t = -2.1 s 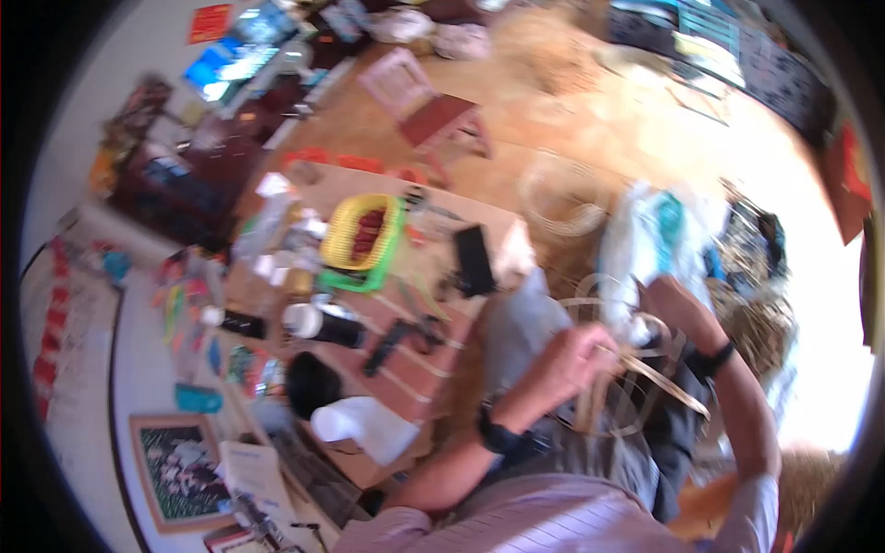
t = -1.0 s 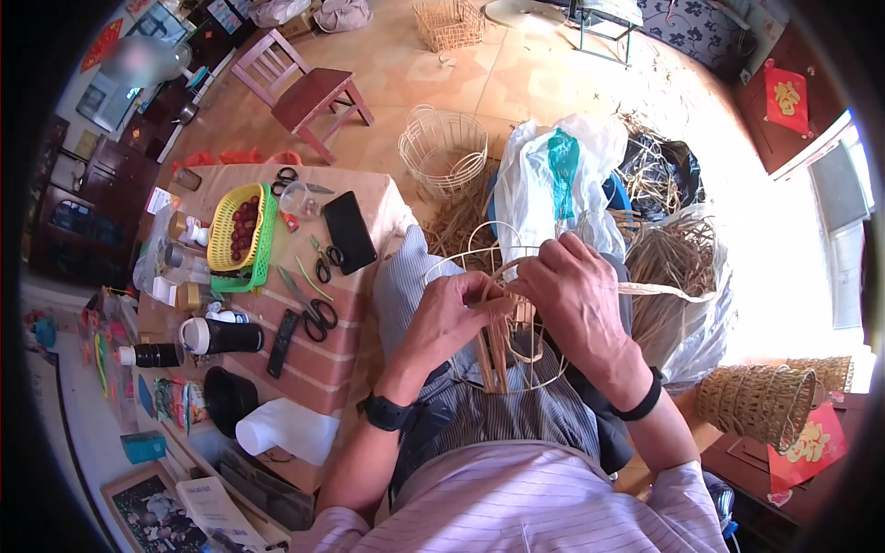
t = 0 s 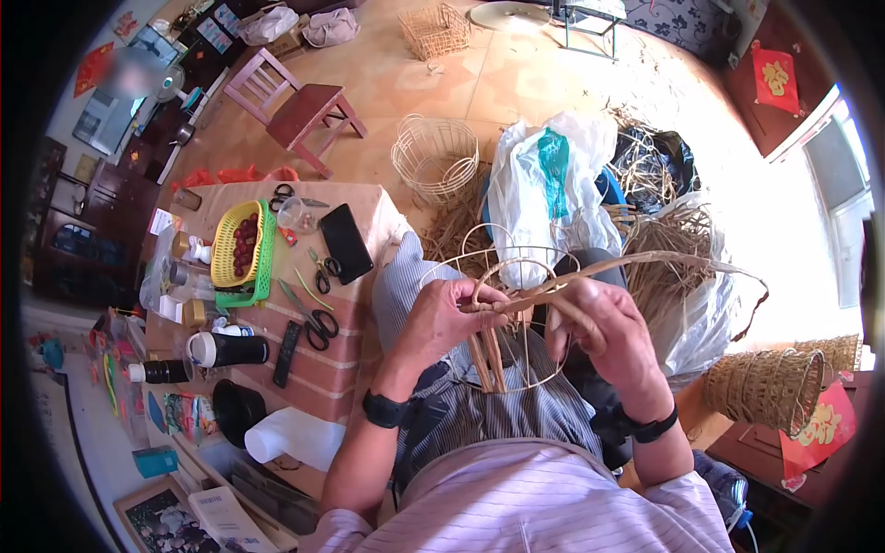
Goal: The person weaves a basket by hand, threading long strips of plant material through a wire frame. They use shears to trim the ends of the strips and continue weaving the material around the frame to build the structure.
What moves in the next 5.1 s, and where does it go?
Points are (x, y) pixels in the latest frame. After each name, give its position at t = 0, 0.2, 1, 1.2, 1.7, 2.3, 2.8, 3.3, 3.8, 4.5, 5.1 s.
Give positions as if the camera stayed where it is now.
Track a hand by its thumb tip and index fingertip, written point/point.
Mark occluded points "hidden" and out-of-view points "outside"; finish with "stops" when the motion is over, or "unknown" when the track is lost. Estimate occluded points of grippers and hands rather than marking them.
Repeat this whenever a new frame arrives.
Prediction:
wire basket frame with woven strips: (509, 315) (506, 315) (498, 315) (500, 315) (506, 313) (510, 313) (518, 279) (522, 284) (511, 283) (517, 294) (513, 307)
long dried plant strip: (622, 261) (616, 257) (418, 142) (447, 125) (494, 172) (552, 219) (513, 280) (521, 292) (509, 288) (511, 354) (522, 371)
left hand: (505, 320)/(502, 301) (504, 317)/(497, 304) (508, 315)/(500, 305) (512, 319)/(503, 309) (507, 313)/(493, 303) (504, 304)/(490, 299) (505, 238)/(494, 242) (513, 239)/(506, 237) (508, 238)/(502, 236) (508, 243)/(500, 242) (507, 255)/(498, 252)
right hand: (582, 284)/(546, 306) (575, 288)/(567, 287) (513, 333)/(518, 316) (512, 346)/(519, 334) (521, 377)/(519, 368) (514, 383)/(512, 373) (536, 361)/(535, 352) (526, 349)/(530, 347) (535, 364)/(533, 356) (540, 386)/(540, 376) (536, 417)/(537, 409)

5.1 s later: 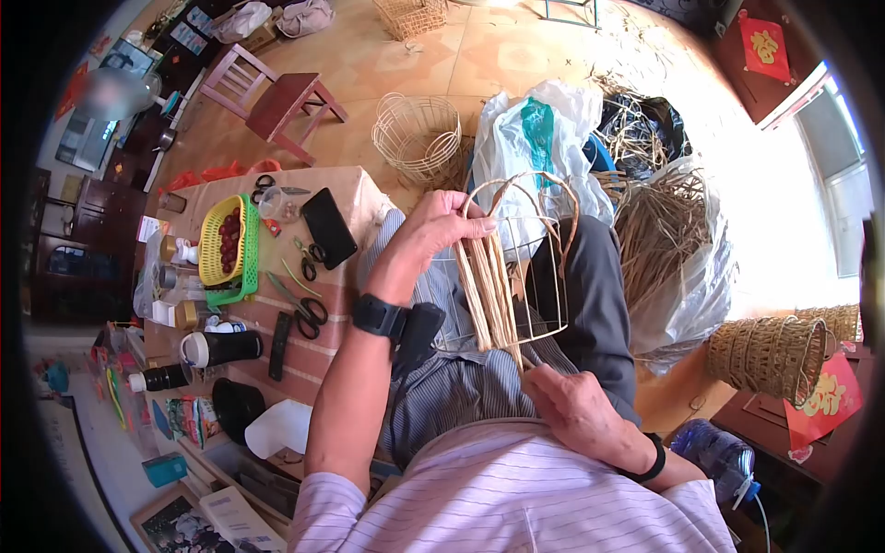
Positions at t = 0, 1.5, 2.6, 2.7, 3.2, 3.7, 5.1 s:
wire basket frame with woven strips: (501, 279) (491, 301) (487, 281) (488, 281) (497, 279) (499, 279) (495, 272)
long dried plant strip: (514, 346) (497, 301) (502, 342) (502, 345) (474, 373) (475, 366) (543, 296)
left hand: (491, 226)/(481, 224) (488, 287)/(485, 270) (486, 312)/(480, 306) (485, 310)/(478, 306) (491, 314)/(475, 298) (494, 313)/(465, 288) (499, 327)/(492, 315)
right hand: (532, 394)/(532, 386) (493, 256)/(495, 250) (483, 263)/(468, 253) (481, 282)/(476, 280) (483, 328)/(481, 310) (493, 332)/(489, 317) (589, 250)/(594, 246)

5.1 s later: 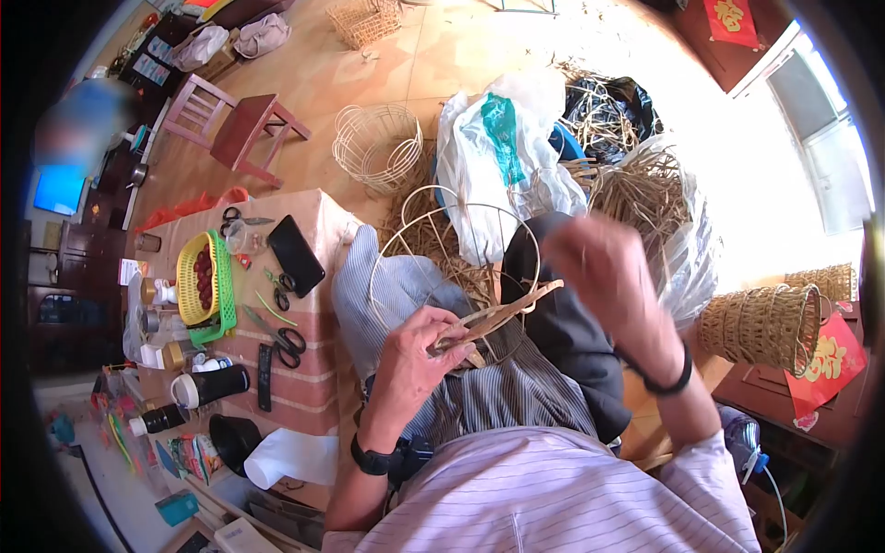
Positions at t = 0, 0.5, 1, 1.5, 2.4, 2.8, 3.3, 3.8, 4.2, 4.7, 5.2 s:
wire basket frame with woven strips: (459, 288) (456, 289) (458, 301) (455, 300) (454, 304) (456, 299) (456, 304) (460, 302) (460, 304) (455, 304) (452, 303)
long dried plant strip: (512, 307) (513, 281) (504, 267) (501, 270) (501, 292) (499, 287) (485, 302) (510, 284) (514, 281) (535, 313) (521, 278)
left hand: (469, 344)/(461, 332) (467, 326)/(462, 306) (468, 313)/(449, 302) (460, 317)/(435, 269) (460, 318)/(450, 296) (456, 316)/(454, 301) (454, 320)/(461, 301) (453, 323)/(464, 301) (454, 320)/(464, 304) (458, 319)/(459, 303) (459, 319)/(460, 321)
right hand: (552, 258)/(557, 253) (482, 358)/(490, 331) (476, 341)/(479, 323) (476, 343)/(481, 336) (493, 351)/(493, 361) (504, 309)/(513, 289) (512, 316)/(499, 294) (518, 332)/(503, 293) (553, 266)/(536, 261) (485, 310)/(483, 298) (477, 357)/(481, 322)

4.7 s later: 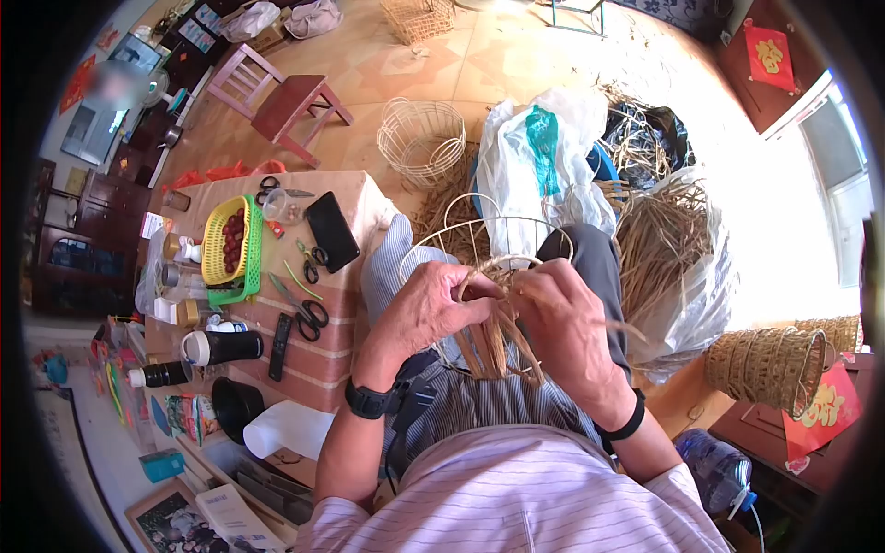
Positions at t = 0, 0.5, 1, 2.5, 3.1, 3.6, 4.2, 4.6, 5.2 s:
long dried plant strip: (567, 311) (557, 277) (558, 286) (532, 379) (545, 317) (535, 316) (532, 316) (516, 319) (508, 325)
left hand: (494, 307)/(496, 294) (495, 308)/(493, 311) (495, 304)/(495, 287) (506, 286)/(507, 290) (507, 269)/(506, 261) (505, 264)/(502, 249) (483, 283)/(476, 262) (504, 309)/(492, 268) (506, 309)/(500, 260)
right hand: (521, 302)/(521, 290) (504, 348)/(516, 312) (493, 341)/(501, 323) (539, 345)/(530, 349) (544, 309)/(518, 300) (512, 331)/(487, 292) (502, 327)/(474, 290) (512, 336)/(484, 309) (518, 365)/(507, 341)

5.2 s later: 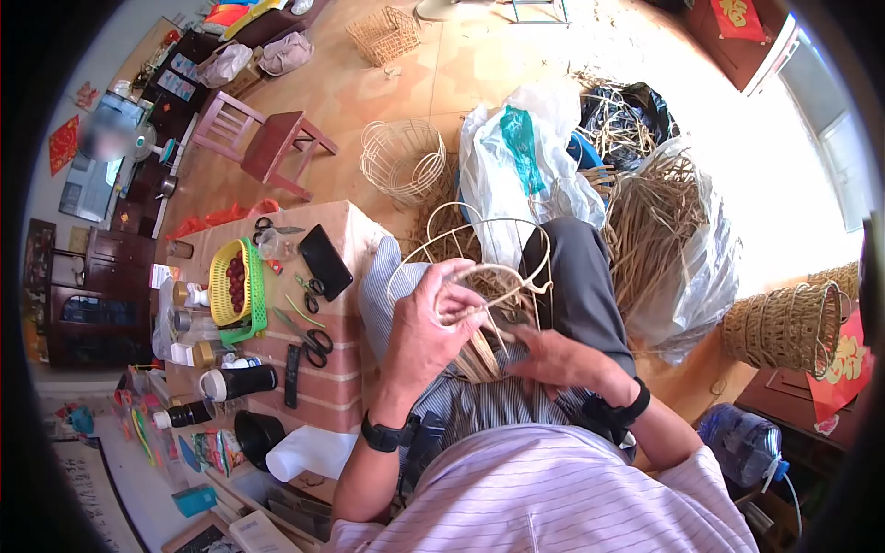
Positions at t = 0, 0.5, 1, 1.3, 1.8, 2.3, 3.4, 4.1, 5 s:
wire basket frame with woven strips: (478, 293) (475, 292) (473, 286) (473, 291) (469, 288) (495, 287) (517, 278) (517, 274) (490, 275)
long dried plant strip: (492, 329) (492, 328) (493, 326) (504, 325) (515, 323) (492, 362) (581, 332) (581, 330) (524, 292)
pale dried plant strip: hidden hidden hidden hidden hidden hidden (592, 313) (693, 272) (621, 308)
left hand: (483, 315)/(471, 268) (481, 318)/(482, 287) (477, 326)/(468, 286) (479, 320)/(457, 288) (482, 318)/(466, 291) (462, 295)/(452, 274) (489, 290)/(457, 271) (490, 284)/(458, 263) (459, 237)/(450, 220)
right hand: (510, 367)/(499, 345) (489, 352)/(494, 322) (505, 350)/(517, 346) (531, 341)/(533, 334) (540, 337)/(542, 323) (543, 421)/(535, 404) (606, 332)/(610, 322) (698, 287)/(692, 291) (649, 317)/(629, 318)

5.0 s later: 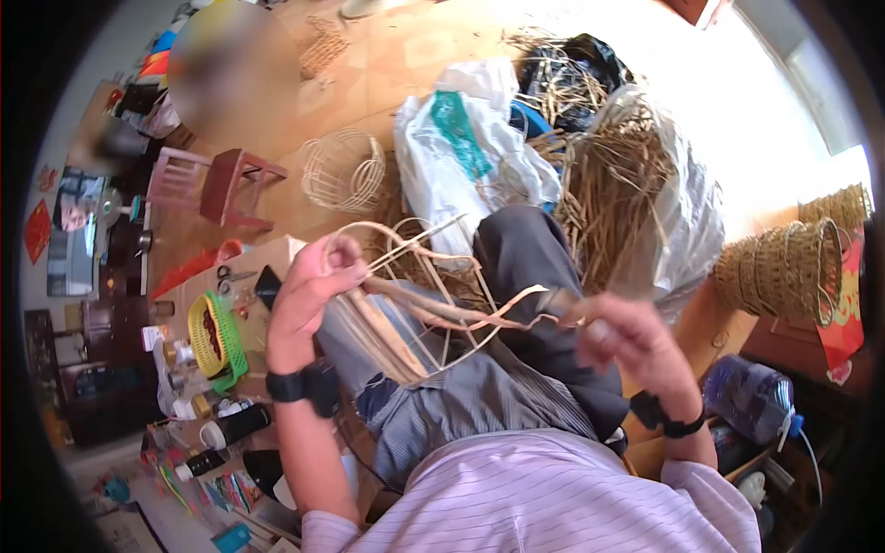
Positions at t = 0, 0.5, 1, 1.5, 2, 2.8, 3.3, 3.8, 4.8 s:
wire basket frame with woven strips: (408, 301) (413, 309) (397, 311) (399, 311) (395, 310) (404, 306) (395, 310) (380, 308) (364, 326)
long dried plant strip: (449, 310) (428, 326) (428, 326) (428, 326) (428, 326) (428, 326) (428, 326) (417, 328) (393, 342)
pale dried plant strip: (553, 318) (591, 369) (568, 385) (568, 387) (566, 392) (576, 373) (438, 375) (467, 369) (448, 381)
left hand: (365, 271)/(356, 253) (352, 337)/(333, 325) (425, 377)/(413, 358) (420, 373)/(413, 362) (425, 389)/(421, 383) (437, 377)/(434, 370) (440, 387)/(437, 378) (443, 370)/(427, 370) (380, 354)/(363, 334)
right hand: (589, 325)/(566, 327) (464, 380)/(452, 384) (457, 377)/(449, 388) (459, 391)/(446, 393) (451, 375)/(450, 392) (446, 381)/(457, 399) (441, 366)/(445, 401) (436, 324)/(432, 317) (404, 352)/(406, 336)

